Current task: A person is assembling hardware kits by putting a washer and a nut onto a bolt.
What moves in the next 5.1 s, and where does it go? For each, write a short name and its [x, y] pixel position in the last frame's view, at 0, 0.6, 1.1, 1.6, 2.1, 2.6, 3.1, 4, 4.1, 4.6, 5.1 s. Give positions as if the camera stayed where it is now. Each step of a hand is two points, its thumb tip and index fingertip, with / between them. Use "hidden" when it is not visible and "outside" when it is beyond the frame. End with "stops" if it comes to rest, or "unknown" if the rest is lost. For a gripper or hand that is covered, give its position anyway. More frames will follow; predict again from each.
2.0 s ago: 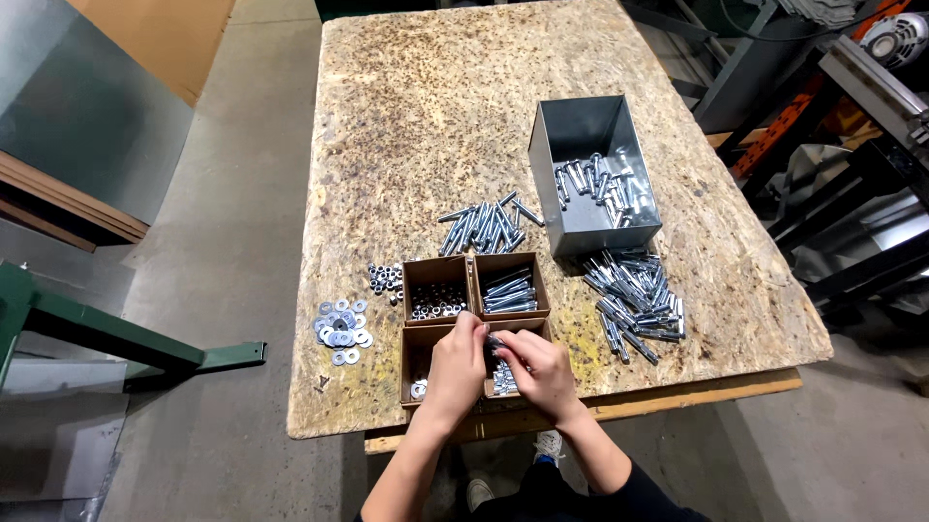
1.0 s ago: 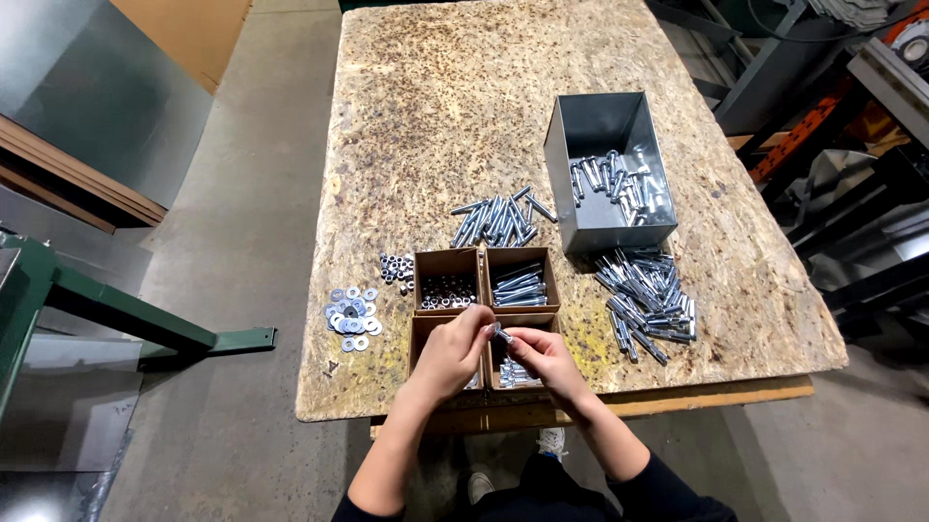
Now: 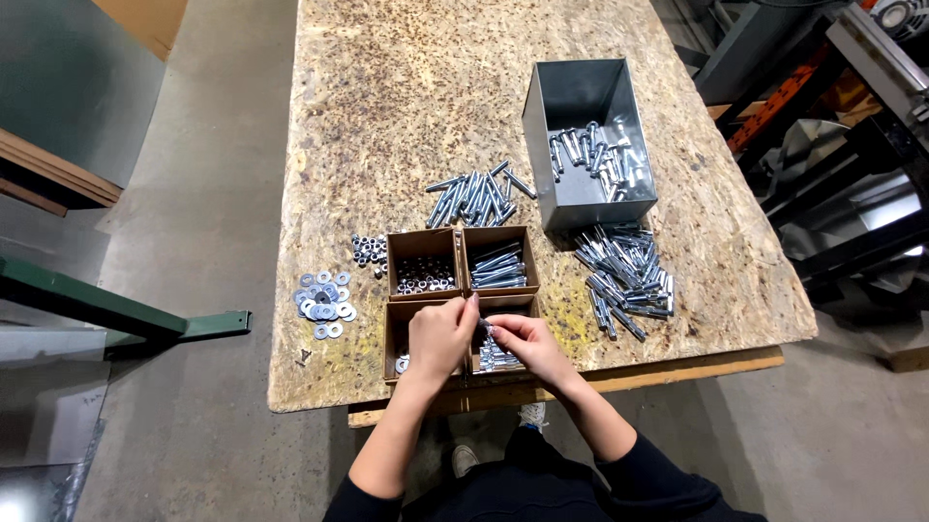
steel bolt: [486, 326] [468, 317] [484, 294] [514, 293] [485, 317] [531, 327] [532, 348] [563, 309] [542, 293] [485, 270] hidden
hex nut: [478, 320] [456, 312] hidden hidden hidden hidden hidden hidden hidden hidden hidden
flat washer: hidden [462, 314] [478, 291] [508, 289] [478, 313] hidden hidden hidden hidden hidden hidden
left hand: [480, 301]/[465, 321] [456, 293]/[444, 317] [427, 271]/[420, 267] [443, 271]/[439, 269] [476, 321]/[481, 298] [437, 346]/[438, 339] [504, 348]/[509, 334] [501, 347]/[504, 347] [501, 346]/[506, 345] [483, 331]/[484, 330] [516, 280]/[513, 280]
right hand: [491, 327]/[480, 319] [471, 317]/[460, 311] [490, 298]/[477, 289] [525, 294]/[513, 286] [488, 318]/[477, 311] [539, 334]/[529, 324] [523, 359]/[514, 335] [568, 316]/[562, 303] [547, 301]/[542, 288] [503, 272]/[500, 276] [516, 259]/[513, 253]

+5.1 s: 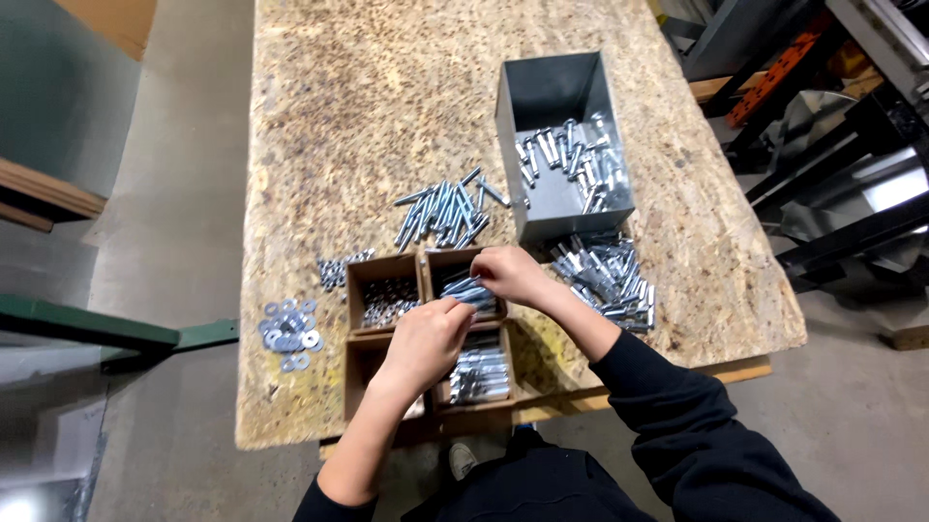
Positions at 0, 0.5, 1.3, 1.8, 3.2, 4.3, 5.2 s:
steel bolt: hidden hidden hidden [590, 183] [451, 369] [421, 372] [419, 291]
flat washer: hidden hidden hidden hidden hidden [414, 370] [412, 290]
left hand: [469, 320]/[468, 319] [520, 221]/[521, 222] [481, 197]/[481, 197] [492, 204]/[497, 204] [433, 355]/[430, 354] [400, 366]/[402, 364] [402, 271]/[402, 302]
right hand: [481, 284]/[477, 277] [550, 170]/[546, 167] [538, 167]/[541, 161] [585, 188]/[587, 175] [456, 366]/[441, 358] [423, 372]/[410, 363] [421, 295]/[411, 285]

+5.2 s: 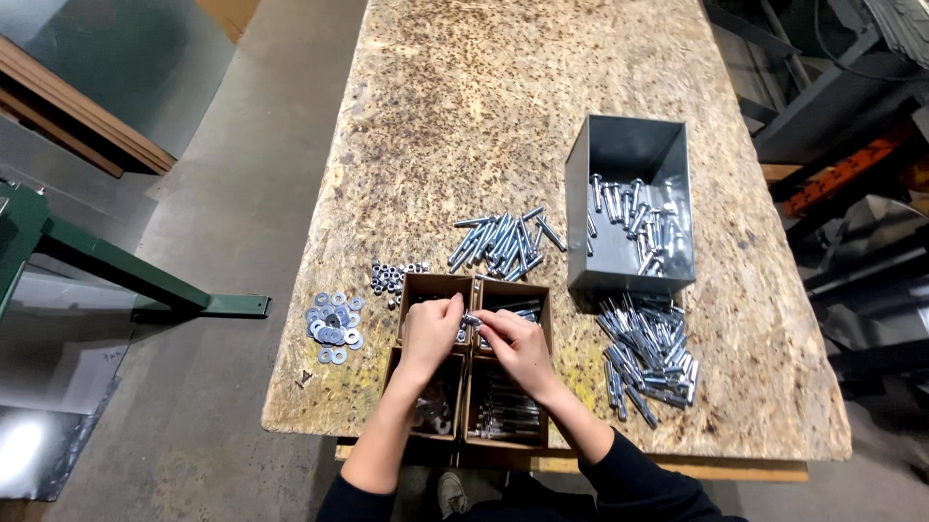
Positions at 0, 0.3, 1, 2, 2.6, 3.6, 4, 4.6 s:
steel bolt: [475, 320] [483, 299] [495, 298] [514, 395] [513, 445] [575, 373] [501, 314] hidden
flat washer: [470, 319] [477, 297] [488, 296] hidden hidden hidden hidden hidden
left hand: [462, 297]/[453, 326] [448, 293]/[442, 317] [452, 305]/[454, 297] [435, 393]/[436, 382] [493, 458]/[499, 447] [501, 406]/[503, 404] [498, 382]/[499, 377] [528, 314]/[531, 312]
right hand: [479, 325]/[470, 314] [488, 306]/[478, 295] [502, 305]/[494, 293] [522, 402]/[515, 386] [511, 451]/[504, 425] [582, 387]/[577, 368] [513, 323]/[510, 322] [556, 302]/[553, 297]

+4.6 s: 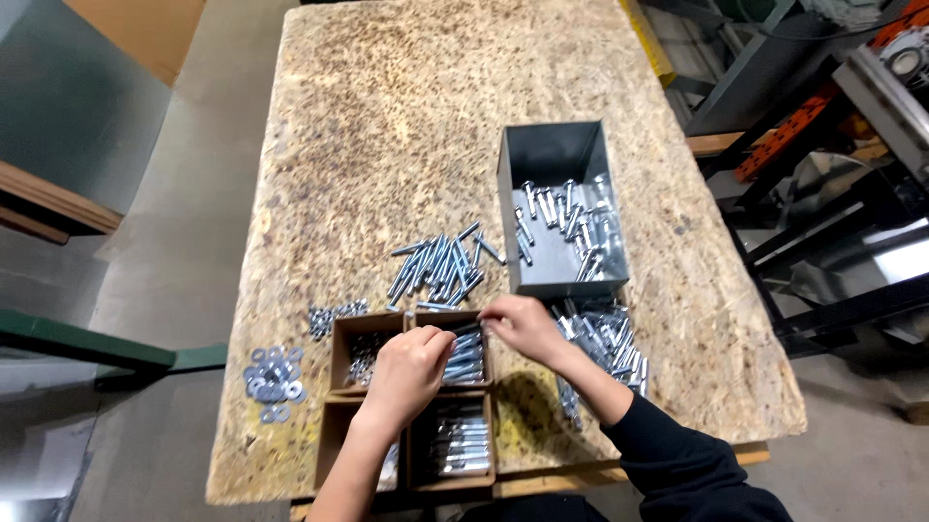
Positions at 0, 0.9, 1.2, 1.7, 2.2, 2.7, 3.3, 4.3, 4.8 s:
steel bolt: hidden hidden hidden [552, 223] [556, 315] [413, 435] [381, 441] [382, 423] [384, 393]
flat washer: hidden hidden hidden hidden [557, 305] [408, 432] hidden hidden hidden
left hand: [448, 346]/[452, 342] [495, 269]/[496, 268] [489, 274]/[491, 271] [481, 294]/[486, 287] [457, 344]/[465, 337] [408, 433]/[412, 418] [366, 438]/[373, 438] [364, 413]/[375, 421] [372, 369]/[369, 393]
right hand: [486, 323]/[482, 319] [532, 212]/[531, 204] [532, 214]/[535, 199] [553, 239]/[547, 220] [550, 328]/[532, 315] [412, 442]/[412, 461] [401, 447]/[392, 434] [380, 433]/[374, 420] [384, 404]/[378, 388]

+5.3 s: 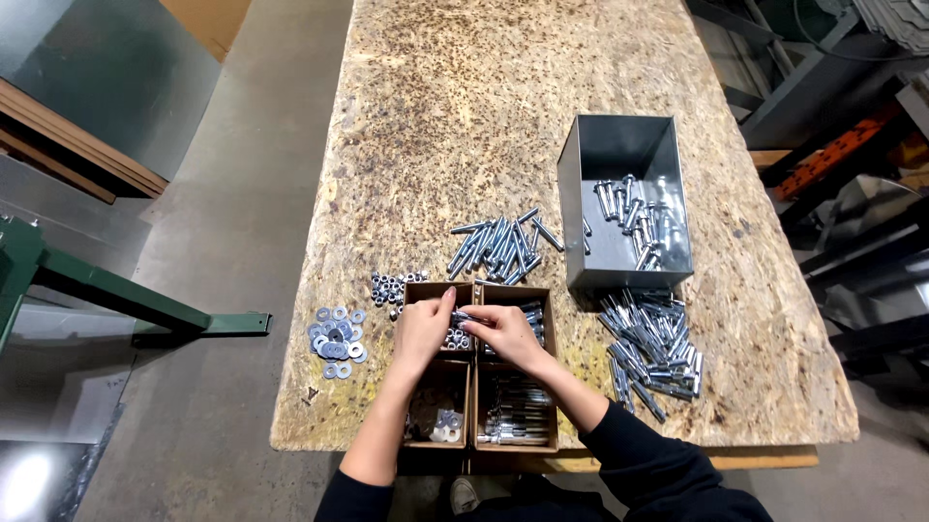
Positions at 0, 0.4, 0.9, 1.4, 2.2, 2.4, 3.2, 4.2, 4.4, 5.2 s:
steel bolt: [462, 318] [460, 305] [464, 302] [452, 300] [470, 291] [482, 289] [470, 341] [528, 402] [537, 414] [588, 396]
flat washer: [456, 316] [456, 302] [452, 301] [448, 299] [464, 289] [476, 287] [453, 338] hidden hidden hidden
left hand: [454, 294]/[448, 327] [452, 286]/[450, 319] [457, 276]/[453, 293] [437, 281]/[439, 306] [451, 297]/[440, 319] [452, 336]/[436, 327] [461, 352]/[468, 328] [468, 407]/[468, 389] [509, 418]/[520, 403] [507, 393]/[510, 390]
right hand: [465, 324]/[458, 309] [463, 312]/[456, 297] [462, 307]/[455, 294] [453, 306]/[444, 293] [470, 299]/[463, 285] [480, 296]/[474, 281] [471, 348]/[465, 331] [527, 420]/[525, 387] [526, 423]/[526, 389] [594, 409]/[588, 390]

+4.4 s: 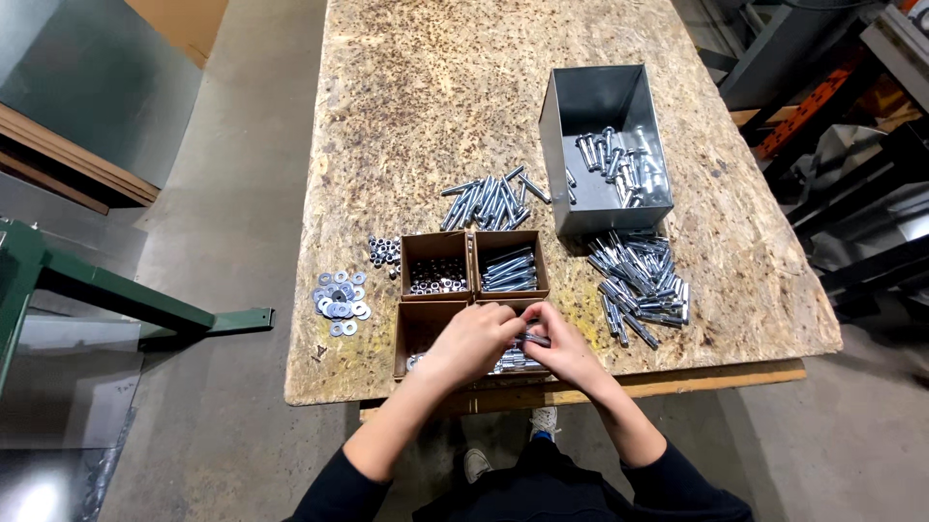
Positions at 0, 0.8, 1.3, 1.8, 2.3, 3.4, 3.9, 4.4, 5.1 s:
steel bolt: [533, 338] [578, 314] [521, 270] [496, 265] hidden hidden hidden hidden hidden
steel bolt with washer and nut: hidden hidden hidden hidden hidden [573, 167] [623, 167] [614, 216] [508, 309]
left hand: [506, 342]/[515, 327] [504, 332]/[507, 330] [503, 332]/[507, 332] [499, 307]/[501, 305] [546, 239]/[548, 242] [528, 189]/[527, 193] [534, 194]/[536, 195] [511, 240]/[518, 236] [504, 308]/[504, 300]
right hand: [524, 349]/[521, 319] [584, 325]/[578, 309] [528, 280]/[519, 269] [517, 277]/[512, 276] [547, 226]/[542, 220] [573, 176]/[575, 177] [621, 167]/[619, 161] [621, 229]/[612, 220] [523, 312]/[506, 298]

